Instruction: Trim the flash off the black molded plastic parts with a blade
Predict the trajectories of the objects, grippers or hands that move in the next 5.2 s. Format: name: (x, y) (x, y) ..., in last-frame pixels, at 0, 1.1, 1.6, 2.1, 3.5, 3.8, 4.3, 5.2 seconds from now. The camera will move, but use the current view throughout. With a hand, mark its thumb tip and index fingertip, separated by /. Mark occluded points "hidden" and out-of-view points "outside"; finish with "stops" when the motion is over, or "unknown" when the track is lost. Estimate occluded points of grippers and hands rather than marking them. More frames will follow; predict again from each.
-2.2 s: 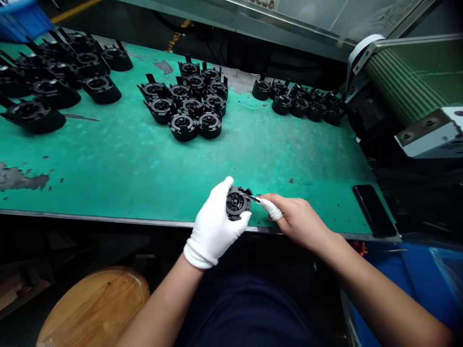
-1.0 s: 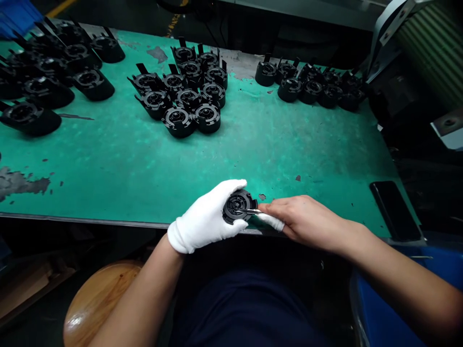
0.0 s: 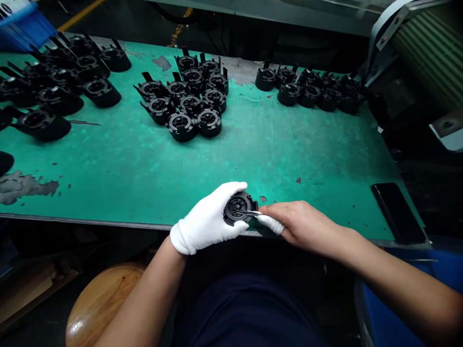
black round molded plastic part: (238, 208) (239, 207) (234, 204) (232, 205) (223, 202) (223, 202) (223, 202) (231, 232)
slim metal trimming blade: (253, 213) (253, 217) (246, 231) (238, 241) (249, 206) (248, 206) (248, 204) (254, 237)
left hand: (247, 221)/(248, 187) (247, 222)/(248, 187) (252, 215)/(225, 184) (253, 217)/(222, 187) (243, 214)/(211, 179) (240, 210)/(212, 180) (239, 210)/(213, 181) (229, 230)/(228, 216)
right hand: (275, 222)/(256, 217) (275, 224)/(261, 225) (251, 251)/(242, 252) (242, 252)/(236, 263) (267, 214)/(253, 205) (270, 208)/(254, 198) (268, 206)/(254, 198) (255, 248)/(243, 239)

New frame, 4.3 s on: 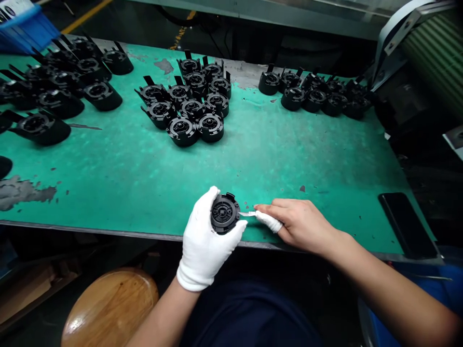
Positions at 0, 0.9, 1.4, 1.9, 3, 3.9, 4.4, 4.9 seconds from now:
black round molded plastic part: (224, 213) (233, 246) (239, 242) (239, 241) (229, 248) (224, 248) stops
slim metal trimming blade: (250, 214) (257, 250) (247, 248) (246, 244) (248, 250) (240, 244) (239, 248) (239, 248)
left hand: (240, 222)/(214, 191) (230, 243)/(230, 228) (233, 246)/(232, 229) (234, 249)/(231, 230) (235, 250)/(230, 225) (232, 252)/(231, 245) (232, 252)/(231, 246) (232, 251)/(233, 250)
right hand: (271, 217)/(256, 207) (258, 263)/(245, 252) (255, 255)/(241, 267) (255, 249)/(251, 269) (258, 254)/(243, 269) (245, 251)/(242, 269) (246, 254)/(244, 273) (247, 251)/(245, 273)

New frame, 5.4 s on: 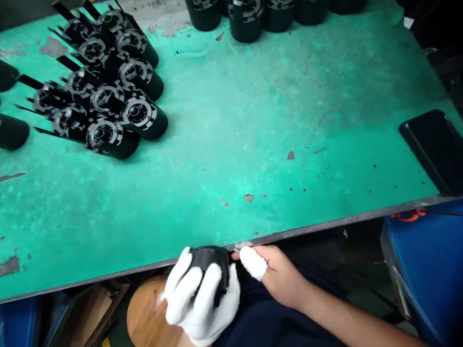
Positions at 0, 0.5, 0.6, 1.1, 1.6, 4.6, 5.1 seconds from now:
black round molded plastic part: (211, 265) (212, 266) (212, 265) (211, 261) (207, 273) (79, 163) (79, 163)
slim metal trimming blade: (237, 250) (227, 252) (229, 251) (227, 248) (280, 321) hidden hidden
left hand: (226, 261)/(221, 271) (225, 261)/(222, 278) (225, 262)/(222, 276) (223, 268)/(219, 278) (208, 330)/(174, 269) outside outside
right hand: (241, 256)/(235, 271) (235, 257)/(235, 277) (236, 257)/(242, 278) (235, 258)/(235, 277) outside unknown

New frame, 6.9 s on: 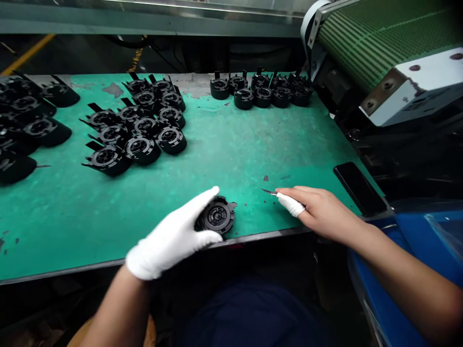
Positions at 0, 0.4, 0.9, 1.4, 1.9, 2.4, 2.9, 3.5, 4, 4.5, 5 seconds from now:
slim metal trimming blade: (271, 193) (228, 205) (268, 159) (206, 216) (239, 152) (226, 222) (225, 225) (225, 225) (225, 224) (231, 217) (218, 225)
black round molded plastic part: (218, 217) (207, 207) (209, 214) (184, 220) (186, 218) (210, 230) (213, 227) (213, 225) stops
left hand: (221, 234)/(215, 189) (220, 222)/(191, 183) (213, 227)/(200, 185) (197, 235)/(166, 193) (195, 233)/(172, 196) (226, 255)/(198, 205) (232, 241)/(202, 205) (232, 241)/(201, 206) (232, 240)/(201, 206) (231, 239)/(202, 204) (230, 242)/(198, 199)
right hand: (295, 203)/(278, 192) (248, 210)/(236, 201) (282, 167)/(271, 162) (226, 220)/(215, 212) (254, 164)/(243, 158) (245, 227)/(231, 219) (254, 230)/(233, 219) (257, 236)/(236, 224) (258, 233)/(237, 220) (252, 232)/(237, 216) (239, 228)/(226, 222)

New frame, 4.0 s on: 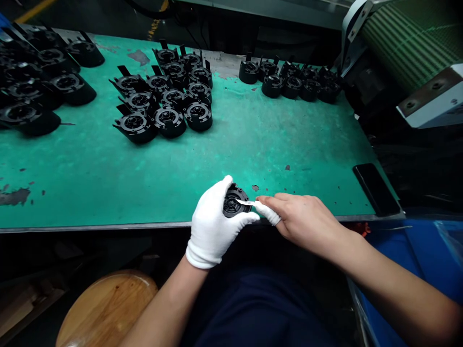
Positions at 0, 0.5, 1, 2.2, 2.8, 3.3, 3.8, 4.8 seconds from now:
slim metal trimming blade: (247, 202) (255, 195) (240, 201) (242, 201) (246, 201) (243, 197) (247, 202) (249, 200)
right hand: (281, 213)/(258, 200) (277, 210)/(261, 195) (262, 206)/(248, 200) (272, 206)/(255, 201) (274, 207)/(254, 201) (267, 202)/(253, 199) (267, 215)/(257, 215) (270, 206)/(270, 211)

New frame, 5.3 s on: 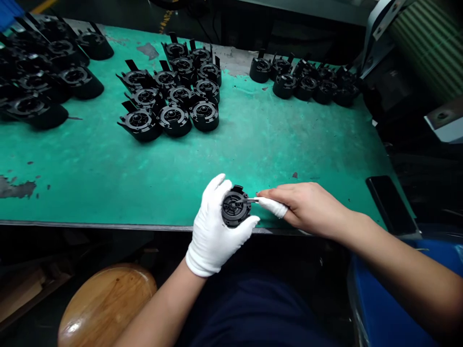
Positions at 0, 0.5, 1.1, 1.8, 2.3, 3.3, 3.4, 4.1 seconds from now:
slim metal trimming blade: (252, 200) (252, 204) (254, 202) (264, 195) (265, 202) (263, 203) (262, 203) (255, 215)
black round molded plastic part: (235, 207) (236, 206) (236, 206) (244, 200) (245, 201) (245, 205) stops
left hand: (254, 219)/(232, 187) (252, 217)/(230, 183) (254, 214)/(231, 183) (259, 216)/(233, 175) (261, 216)/(238, 182) (261, 221)/(234, 179) (260, 218)/(238, 181) (260, 218)/(240, 186)
right hand: (271, 206)/(258, 199) (269, 210)/(267, 213) (270, 219)/(254, 214) (289, 209)/(265, 191) (293, 221)/(266, 200) (288, 215)/(266, 202) (290, 217)/(266, 203) (283, 240)/(260, 220)

